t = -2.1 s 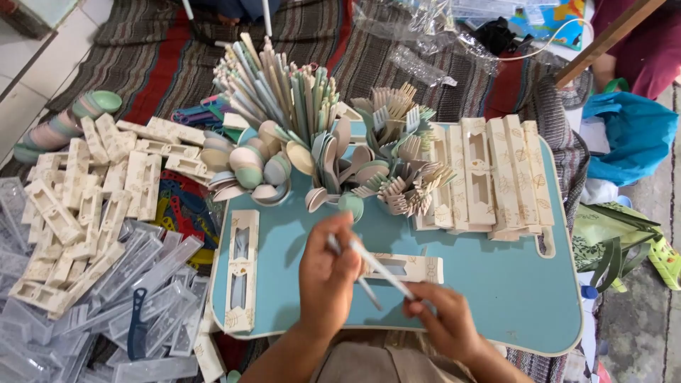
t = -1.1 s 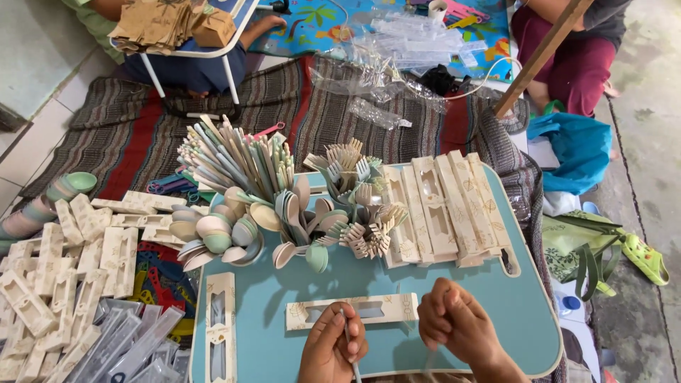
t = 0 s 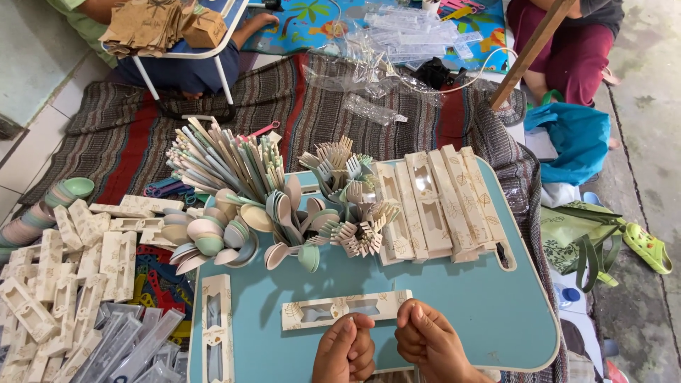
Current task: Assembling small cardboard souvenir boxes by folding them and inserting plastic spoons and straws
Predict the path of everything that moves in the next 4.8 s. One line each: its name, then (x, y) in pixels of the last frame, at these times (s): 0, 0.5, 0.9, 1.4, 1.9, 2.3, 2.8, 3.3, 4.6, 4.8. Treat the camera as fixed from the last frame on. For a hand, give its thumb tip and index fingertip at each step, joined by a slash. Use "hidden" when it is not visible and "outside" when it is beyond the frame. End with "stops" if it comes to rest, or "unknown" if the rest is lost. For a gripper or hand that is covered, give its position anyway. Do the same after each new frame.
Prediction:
pale blue plastic chopstick: hidden hidden hidden hidden (352, 344) (354, 347) (334, 351) (356, 351) (378, 352) (378, 353)
pale blue plastic chopstick: (416, 370) (416, 370) (414, 371) (408, 349) (404, 348) (401, 344) (409, 353) hidden hidden hidden
left hand: (348, 321)/(368, 324) (344, 324)/(361, 330) (344, 324)/(359, 335) (344, 319)/(362, 323) (340, 319)/(359, 323) (344, 321)/(361, 325) (342, 317)/(355, 313) (383, 348)/(389, 333) (398, 347)/(398, 327) (396, 349)/(396, 326)
right hand: (418, 305)/(402, 322) (418, 309)/(405, 329) (416, 312)/(400, 326) (409, 315)/(398, 316) (406, 325)/(397, 326) stops

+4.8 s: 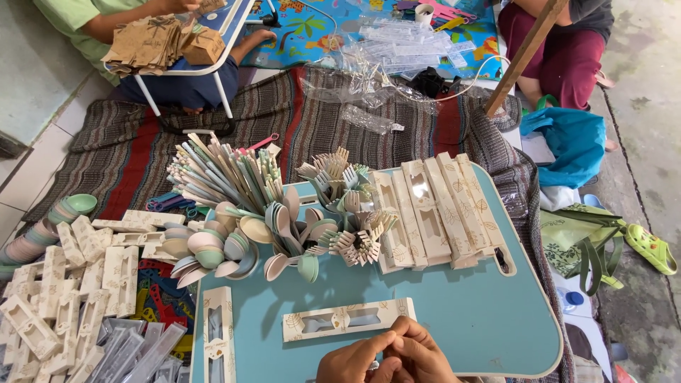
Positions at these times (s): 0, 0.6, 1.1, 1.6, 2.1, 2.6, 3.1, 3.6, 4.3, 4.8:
pale blue plastic chopstick: (373, 366) (376, 361) (339, 381) (328, 360) (324, 362) (334, 372) (375, 357) (378, 362) (384, 334) (421, 320)
pale blue plastic chopstick: hidden hidden (384, 367) (392, 370) (384, 375) (382, 377) (386, 358) (382, 360) (384, 331) (421, 316)
left hand: (391, 361)/(391, 337) (390, 359)/(386, 320) (306, 380)/(312, 375) (272, 347)/(281, 337) (277, 349)/(284, 340) (285, 357)/(292, 350) (361, 357)/(363, 353) (376, 372)/(376, 352) (338, 356)/(335, 350) (373, 359)/(370, 347)
right hand: (399, 337)/(396, 344) (399, 328)/(389, 334) (367, 377)/(362, 378) (371, 378)/(358, 367) (367, 376)/(351, 377) (368, 382)/outside (382, 366)/(372, 357) (380, 364)/(387, 359) (437, 326)/(426, 309) (486, 295)/(474, 278)

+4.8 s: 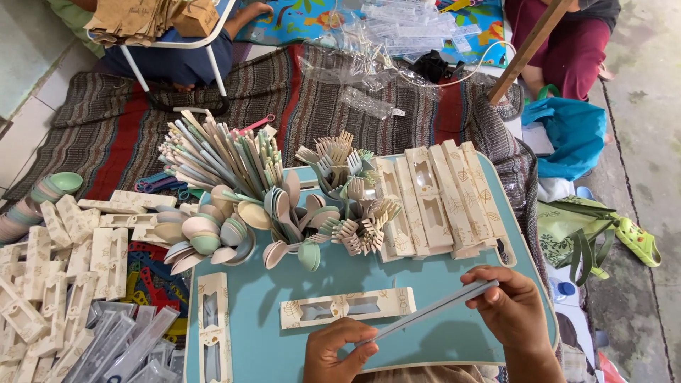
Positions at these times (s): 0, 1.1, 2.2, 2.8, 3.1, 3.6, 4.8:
cream cardboard window box: (347, 307) (347, 307) (347, 299) (359, 304) (359, 307) (361, 310) (355, 299)
pale blue plastic chopstick: (426, 314) (431, 306) (486, 292) (452, 287) (452, 280) (493, 285) (450, 292)
pale blue plastic chopstick: (426, 310) (433, 293) (487, 288) (453, 283) (461, 276) (496, 281) (452, 289)
left hand: (377, 350)/(374, 339) (375, 334)/(369, 310) (366, 314)/(348, 279) (383, 321)/(371, 283) (382, 323)/(362, 280) (377, 339)/(368, 288) (378, 314)/(363, 275)
right hand: (492, 291)/(480, 274) (497, 278)/(490, 269) (564, 308)/(572, 295) (488, 288)/(491, 271) (503, 274)/(519, 244) (586, 264)/(592, 252) (482, 289)/(501, 279)

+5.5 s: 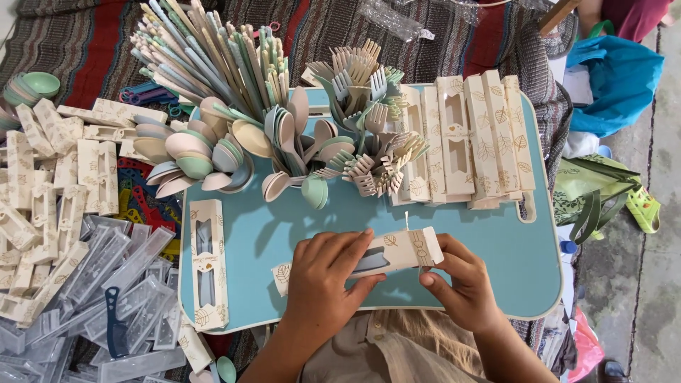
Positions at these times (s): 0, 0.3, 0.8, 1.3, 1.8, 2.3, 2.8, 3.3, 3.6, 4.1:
cream cardboard window box: (358, 261) (359, 257) (374, 238) (379, 239) (403, 227) (409, 231) (405, 233) (404, 238) (394, 248) (390, 264)
left hand: (381, 278)/(372, 233) (379, 271)/(373, 229) (364, 264)/(351, 218) (343, 271)/(330, 221) (321, 268)/(332, 224) (338, 272)/(337, 241) (327, 259)/(322, 246) (330, 276)/(325, 266) (316, 262)/(309, 254) (312, 275)/(310, 267)
right hand: (420, 277)/(413, 267) (412, 277)/(414, 240) (432, 248)/(433, 233) (443, 242)/(431, 234) (465, 223)/(455, 215) (469, 227)/(459, 216) (466, 232)/(459, 221) (461, 226)/(460, 209) (470, 269)/(443, 243) (475, 255)/(448, 261)

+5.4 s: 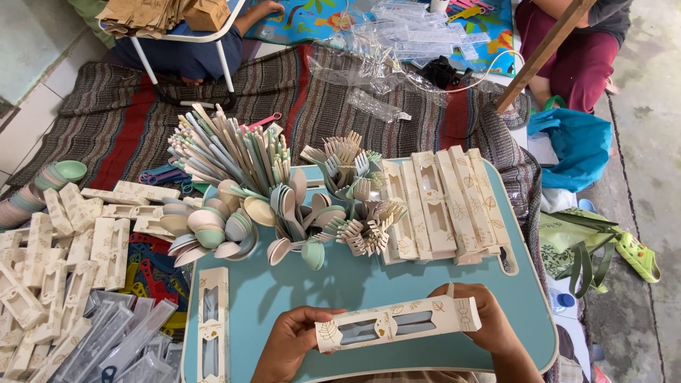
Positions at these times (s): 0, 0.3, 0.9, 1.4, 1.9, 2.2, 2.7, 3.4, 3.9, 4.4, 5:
cream cardboard window box: (393, 322) (393, 322) (384, 311) (388, 305) (386, 300) (413, 316) (401, 357) (412, 345) (422, 347) (420, 347) (431, 353)
left hand: (325, 337)/(329, 324) (325, 335)/(328, 322) (308, 307)/(320, 292) (328, 320)/(327, 291) (330, 317)/(335, 299) (371, 362)/(377, 321) (380, 339)/(389, 311) (403, 363)/(386, 309) (417, 360)/(413, 351) (421, 363)/(421, 356) (428, 357)/(418, 360)
right hand: (437, 323)/(431, 313) (434, 318)/(430, 310) (429, 315)/(426, 309) (446, 299)/(438, 307) (443, 296)/(441, 273) (457, 289)/(465, 259) (401, 370)/(411, 330) (408, 355)/(391, 315) (407, 358)/(399, 296) (426, 356)/(425, 353) (445, 370)/(461, 341)

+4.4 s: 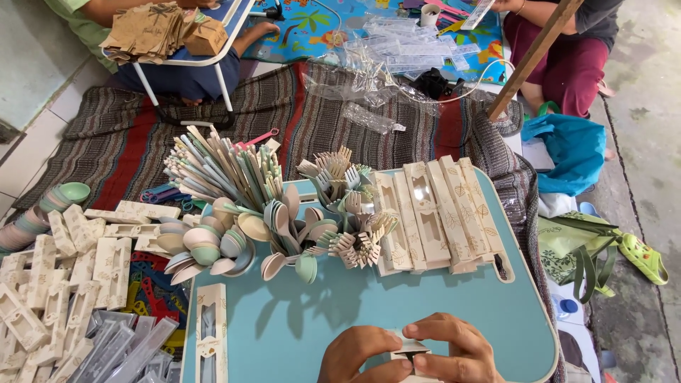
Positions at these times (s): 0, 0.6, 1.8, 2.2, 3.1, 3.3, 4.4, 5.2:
cream cardboard window box: (410, 356) (418, 362) (411, 360) (409, 357) (405, 333) (422, 321) (392, 294) (384, 301)
left hand: (410, 372)/(409, 366) (416, 366)/(405, 370) (413, 371)/(408, 362) (408, 362)/(404, 365) (411, 342)/(377, 292) (401, 354)/(395, 307) (355, 329)/(336, 279) (348, 311)/(328, 268)
right hand: (416, 365)/(415, 362) (432, 380)/(445, 350) (427, 354)/(413, 357) (421, 352)/(413, 346) (413, 348)/(416, 324) (440, 327)/(460, 293) (450, 284)/(450, 267) (425, 329)/(419, 293)

